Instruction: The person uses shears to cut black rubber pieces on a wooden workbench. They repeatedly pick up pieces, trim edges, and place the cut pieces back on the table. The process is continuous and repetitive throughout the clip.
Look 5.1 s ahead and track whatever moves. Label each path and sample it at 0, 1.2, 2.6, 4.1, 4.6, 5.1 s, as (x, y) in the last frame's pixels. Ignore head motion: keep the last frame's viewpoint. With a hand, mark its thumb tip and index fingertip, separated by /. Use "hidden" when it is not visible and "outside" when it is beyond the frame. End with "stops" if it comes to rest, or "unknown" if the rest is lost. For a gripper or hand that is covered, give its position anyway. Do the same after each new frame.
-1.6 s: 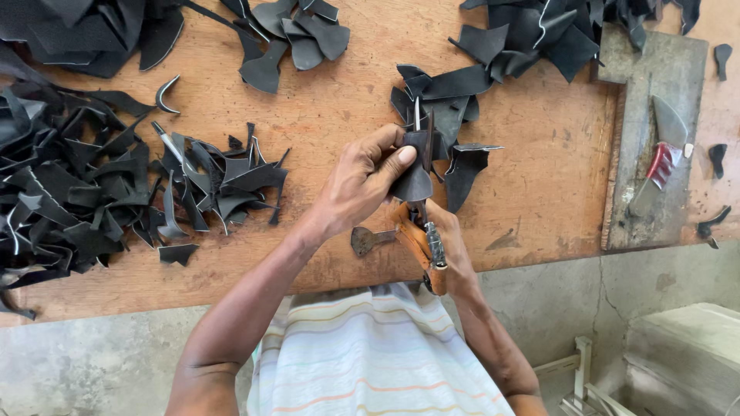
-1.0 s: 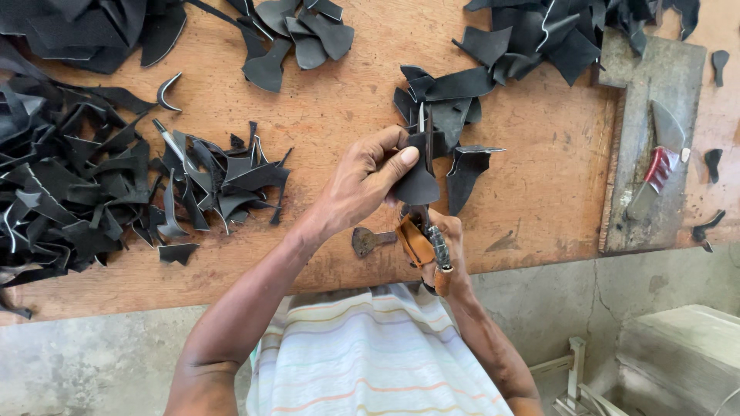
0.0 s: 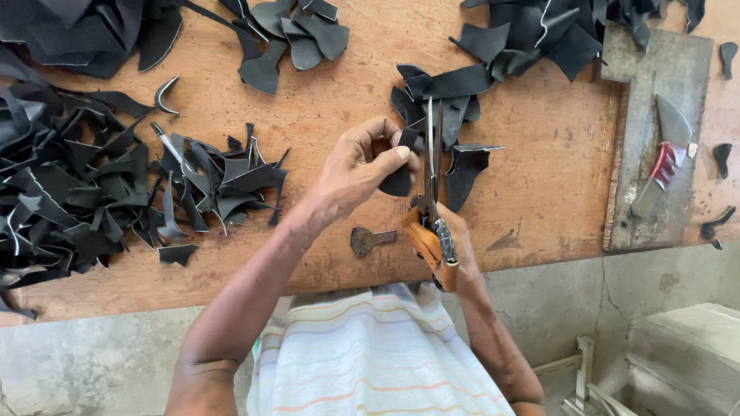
large shears with orange-wrapped handles: (431, 208) (414, 239) (440, 214) (464, 214) (473, 198) (501, 187)
small paddle-shaped black rubber piece: (399, 169) (375, 194) (328, 108) (327, 64) stops
curved black rubber piece: (465, 171) (465, 171) (465, 171) (411, 186) (409, 182) (398, 176)
left hand: (407, 149)/(405, 149) (397, 188)/(398, 194) (317, 207)/(305, 185) (392, 219)/(394, 176) (389, 209)/(398, 166) (371, 164)/(380, 136)
right hand: (418, 220)/(411, 216) (408, 259)/(406, 270) (425, 234)/(415, 230) (434, 221)/(436, 219) (435, 203)/(442, 201) (501, 199)/(468, 187)

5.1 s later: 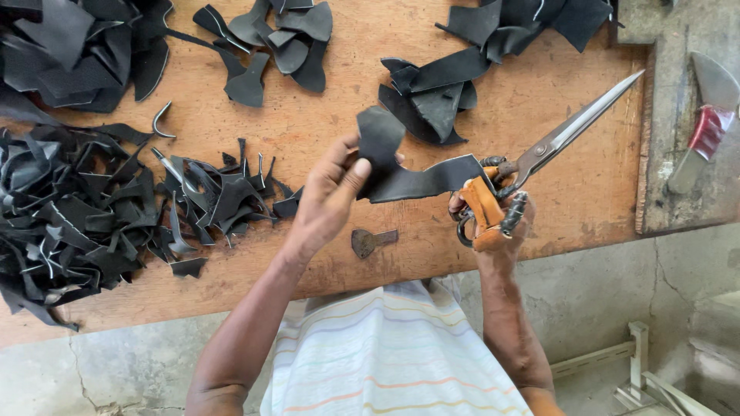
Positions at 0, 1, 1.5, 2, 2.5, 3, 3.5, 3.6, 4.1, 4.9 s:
large shears with orange-wrapped handles: (515, 173) (515, 148) (467, 195) (433, 188) (437, 181) (428, 182) (442, 180) (443, 181) (422, 193) (422, 193)
curved black rubber piece: (399, 173) (411, 181) (370, 108) (395, 115) (393, 113) (390, 118) (404, 92) (408, 95) (394, 87) (398, 71)
left hand: (371, 164)/(378, 134) (397, 191)/(406, 176) (386, 115)/(390, 102) (404, 125)/(413, 115) (403, 124)/(412, 112) (397, 123)/(403, 103) (383, 112)/(393, 93) (387, 119)/(383, 93) (402, 119)/(390, 100) (397, 128)/(368, 67)
right hand: (515, 186)/(480, 177) (499, 171)/(468, 168) (441, 207)/(440, 207) (415, 208)/(414, 193) (417, 191)/(417, 183) (429, 207)/(413, 198) (440, 197)/(416, 194) (441, 197)/(416, 198) (399, 201)/(399, 201) (420, 210)/(403, 197)

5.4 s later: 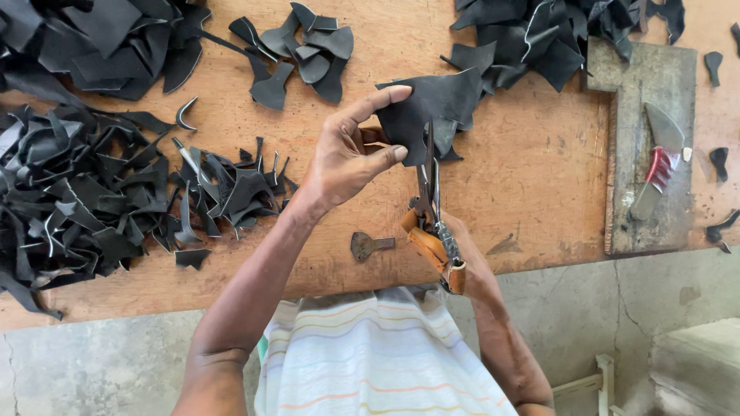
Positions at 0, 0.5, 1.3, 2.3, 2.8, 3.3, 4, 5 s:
large shears with orange-wrapped handles: (428, 211) (431, 212) (431, 214) (425, 216) (427, 218) (429, 220) (435, 210) (443, 212)
curved black rubber piece: (423, 111) (429, 110) (430, 110) (425, 116) (427, 118) (423, 126) (429, 134) (435, 132)
left hand: (406, 155)/(407, 89) (410, 154)/(412, 89) (409, 154)/(413, 91) (402, 142)/(407, 96) (403, 145)/(408, 98) (401, 142)/(413, 110) (412, 159)/(424, 117) (417, 150)/(423, 114)
right hand: (413, 234)/(408, 228) (411, 231)/(413, 227) (416, 229)/(412, 231) (413, 233)/(413, 238) (419, 233)/(417, 243) (419, 238)/(416, 240) (416, 229)/(416, 221) (421, 233)/(424, 233)

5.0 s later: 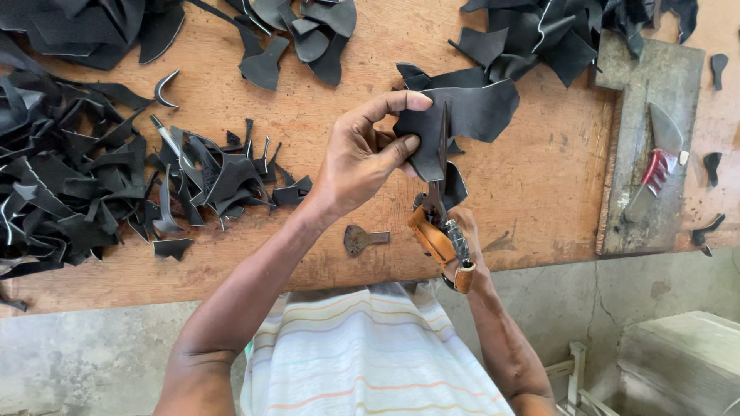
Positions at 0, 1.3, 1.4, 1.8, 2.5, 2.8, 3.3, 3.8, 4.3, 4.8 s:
curved black rubber piece: (437, 122) (431, 123) (432, 124) (437, 128) (429, 142) (423, 141) (419, 149) (423, 138) (433, 127) (435, 122)
left hand: (416, 141)/(425, 103) (415, 118)/(415, 123) (417, 120)/(420, 127) (424, 122)/(433, 120) (425, 128)/(425, 121) (415, 127)/(423, 131) (421, 134)/(428, 134) (419, 136)/(427, 135) (433, 134)/(427, 140) (432, 122)/(431, 132)
right hand: (414, 225)/(416, 225) (405, 220)/(400, 217) (410, 210)/(403, 207) (418, 217)/(412, 203) (419, 230)/(418, 230) (409, 219)/(405, 220) (410, 217)/(416, 218) (415, 209)/(409, 209) (417, 209)/(418, 194) (420, 207)/(420, 198)

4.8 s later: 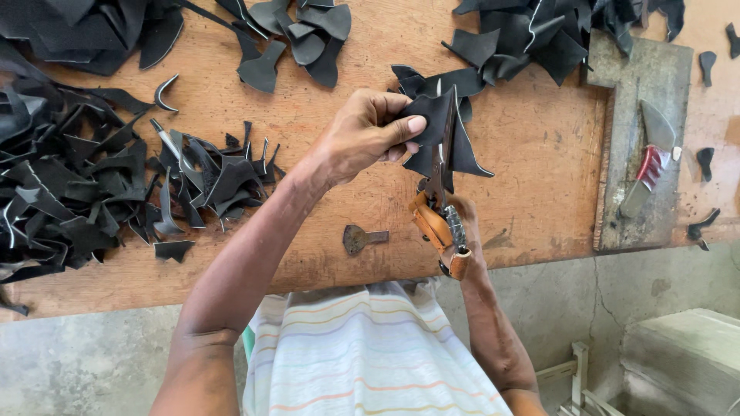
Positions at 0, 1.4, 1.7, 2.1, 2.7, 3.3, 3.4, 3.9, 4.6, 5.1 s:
large shears with orange-wrapped handles: (439, 193) (430, 197) (432, 187) (439, 188) (436, 200) (434, 198) (436, 199) (425, 200) (430, 189) (430, 189)
curved black rubber piece: (431, 122) (415, 117) (420, 121) (419, 120) (409, 127) (406, 138) (401, 134) (401, 104) (416, 107) (419, 107)
left hand: (428, 122)/(427, 132) (421, 112)/(426, 112) (424, 119)/(431, 114) (427, 121)/(431, 117) (422, 130)/(427, 129) (417, 141)/(418, 140) (413, 143)/(413, 134) (403, 121)/(407, 114) (416, 123)/(417, 130) (417, 123)/(420, 128)
right hand: (418, 208)/(418, 198) (417, 208)/(409, 200) (424, 187)/(412, 188) (428, 204)/(420, 199) (423, 218)/(420, 220) (419, 212)/(417, 216) (417, 215)/(417, 214) (406, 222)/(408, 215) (412, 208)/(410, 186) (415, 205)/(410, 193)

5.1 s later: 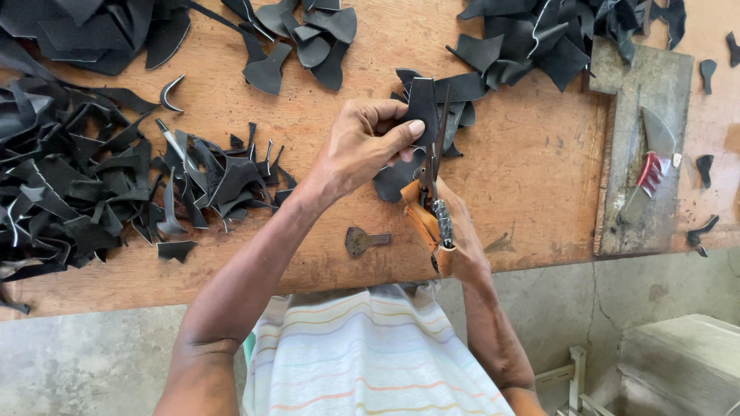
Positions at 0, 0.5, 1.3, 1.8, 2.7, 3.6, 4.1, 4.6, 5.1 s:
large shears with orange-wrapped handles: (431, 192) (432, 192) (437, 197) (439, 202) (433, 204) (440, 199) (434, 203) (433, 210) (427, 210)
curved black rubber piece: (422, 111) (423, 112) (426, 114) (427, 119) (426, 131) (433, 143) (432, 144) (433, 153) (421, 170)
left hand: (420, 127)/(422, 131) (420, 126)/(420, 138) (422, 129)/(419, 137) (426, 133)/(422, 139) (419, 125)/(416, 124) (427, 139)/(426, 139) (421, 145)/(416, 145) (423, 154)/(418, 155) (425, 150)/(419, 160)
right hand: (416, 207)/(412, 195) (414, 208)/(413, 200) (423, 214)/(421, 213) (424, 218)/(422, 216) (424, 214)/(413, 211) (414, 225)/(417, 211) (408, 224)/(410, 203) (420, 218)/(409, 220) (410, 221)/(403, 207)

